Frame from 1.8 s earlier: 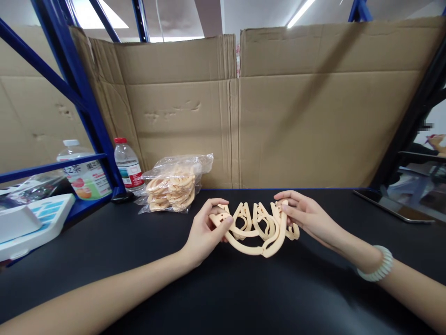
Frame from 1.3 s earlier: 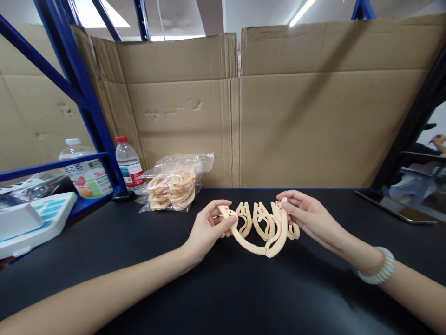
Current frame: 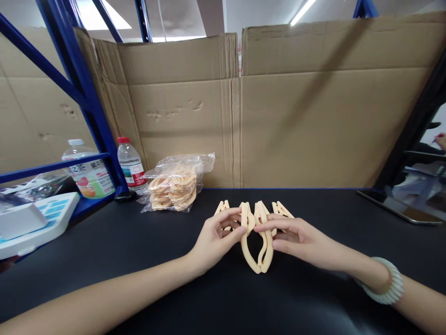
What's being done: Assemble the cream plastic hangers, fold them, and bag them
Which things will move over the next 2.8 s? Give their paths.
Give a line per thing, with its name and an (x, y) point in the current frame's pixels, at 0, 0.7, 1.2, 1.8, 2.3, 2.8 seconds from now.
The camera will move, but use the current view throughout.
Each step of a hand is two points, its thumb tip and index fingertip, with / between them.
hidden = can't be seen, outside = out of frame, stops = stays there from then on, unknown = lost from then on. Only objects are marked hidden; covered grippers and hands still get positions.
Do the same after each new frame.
cream plastic folding hanger: (257, 242) (259, 241) (260, 247) (310, 216) (309, 221) (308, 221)
cream plastic folding hanger: (222, 208) (222, 208) (222, 208) (222, 208) (222, 208) (222, 218)
left hand: (248, 229)/(246, 213) (248, 228)/(245, 215) (248, 230)/(248, 215) (241, 231)/(251, 222) (246, 251)/(259, 231) (255, 266)/(257, 230)
right hand: (270, 243)/(254, 232) (273, 240)/(261, 234) (273, 244)/(254, 233) (299, 206)/(307, 212) (300, 219)/(305, 223) (269, 271)/(265, 227)

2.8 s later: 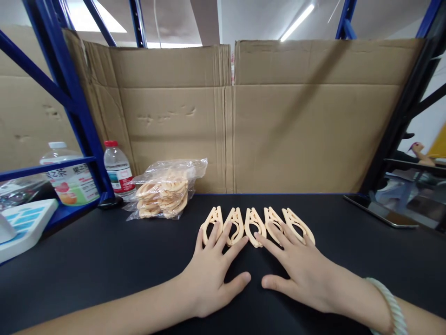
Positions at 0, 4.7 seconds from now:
cream plastic folding hanger: (298, 228) (273, 197)
cream plastic folding hanger: (275, 225) (257, 199)
cream plastic folding hanger: (255, 227) (242, 199)
cream plastic folding hanger: (234, 226) (226, 200)
cream plastic folding hanger: (212, 226) (210, 200)
clear plastic bag: (174, 170) (255, 233)
left hand: (245, 277)/(249, 238) (234, 268)/(244, 260)

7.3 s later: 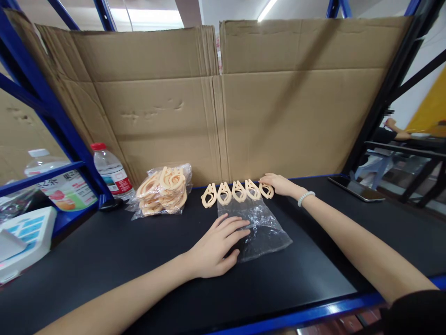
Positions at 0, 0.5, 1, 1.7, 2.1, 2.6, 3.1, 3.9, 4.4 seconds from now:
cream plastic folding hanger: (266, 190) (284, 206) (299, 213) (262, 215) (260, 214) (256, 211) (258, 215) stops
cream plastic folding hanger: (252, 191) (252, 191) (252, 191) (252, 191) (252, 191) (252, 191) (254, 191) (302, 217) (248, 231)
left hand: (233, 252)/(252, 235) (232, 252)/(253, 234) (229, 252)/(255, 234) (231, 258)/(258, 235) (233, 264)/(260, 239) (233, 269)/(262, 241) (233, 258)/(252, 249) (231, 252)/(254, 242) (230, 255)/(257, 239)
right hand: (268, 186)/(258, 184) (300, 209)/(288, 205) (320, 223)/(314, 220) (262, 236)/(262, 238) (263, 236)/(263, 239) (256, 227)/(262, 229) (263, 188)/(250, 186) (318, 219)/(312, 217) (259, 258)/(251, 253)

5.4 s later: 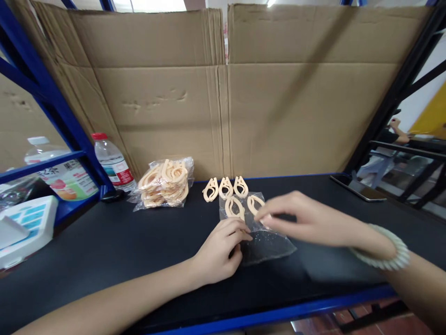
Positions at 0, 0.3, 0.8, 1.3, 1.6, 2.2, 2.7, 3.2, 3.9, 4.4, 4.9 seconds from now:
cream plastic folding hanger: (240, 187) (241, 188) (260, 187) (290, 201) (287, 233) (259, 210) stops
cream plastic folding hanger: (226, 188) (226, 188) (226, 188) (226, 188) (226, 188) (226, 188) (226, 188) (225, 189) (249, 185) (278, 226) (268, 245)
left hand: (235, 247)/(255, 242) (238, 249)/(255, 242) (238, 250)/(255, 239) (239, 244)/(259, 237) (238, 240)/(259, 231) (233, 238)/(258, 229) (233, 243)/(259, 234) (233, 247)/(251, 247) (233, 244)/(249, 247) (233, 238)/(248, 238) (234, 234)/(249, 233)
right hand: (263, 225)/(253, 224) (245, 190)/(231, 180) (270, 188)/(263, 186) (307, 201)/(298, 199) (314, 249)/(304, 246) (258, 234)/(257, 236) (261, 220)/(265, 220) (237, 182)/(220, 182) (261, 184)/(254, 182) (307, 227)/(300, 220) (302, 281)/(281, 278)

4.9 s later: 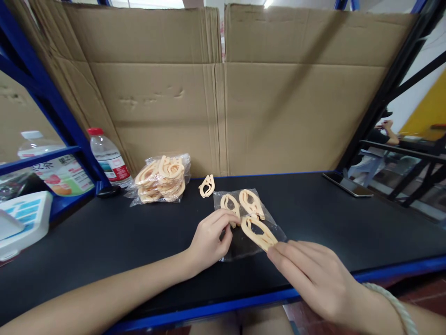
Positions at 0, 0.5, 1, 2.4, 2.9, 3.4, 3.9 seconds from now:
cream plastic folding hanger: (259, 234) (230, 205) (228, 205) (228, 205) (228, 205) (228, 205) (232, 247)
cream plastic folding hanger: (207, 186) (207, 186) (207, 186) (272, 237) (247, 202) (246, 205) (256, 243)
clear plastic bag: (247, 226) (245, 222) (247, 224) (245, 222) (242, 222) (247, 222) (253, 247)
left hand: (228, 226)/(243, 225) (228, 224)/(240, 222) (228, 228)/(237, 234) (227, 226)/(240, 223) (227, 225)/(242, 221) (210, 239)/(227, 233) (217, 261)/(212, 269)
right hand: (288, 264)/(270, 263) (238, 231)/(233, 228) (243, 180)/(234, 181) (301, 241)/(288, 237) (255, 224)/(249, 222) (282, 228)/(276, 228) (289, 240)/(295, 245)

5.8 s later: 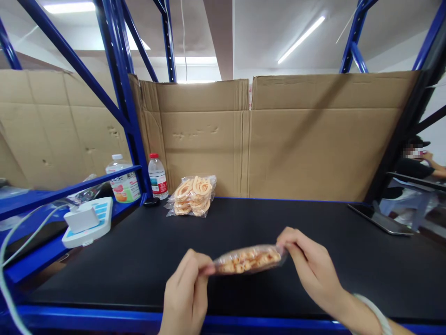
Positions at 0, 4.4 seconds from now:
clear plastic bag: (247, 260) (197, 183)
left hand: (204, 266)/(214, 273) (188, 187)/(189, 181)

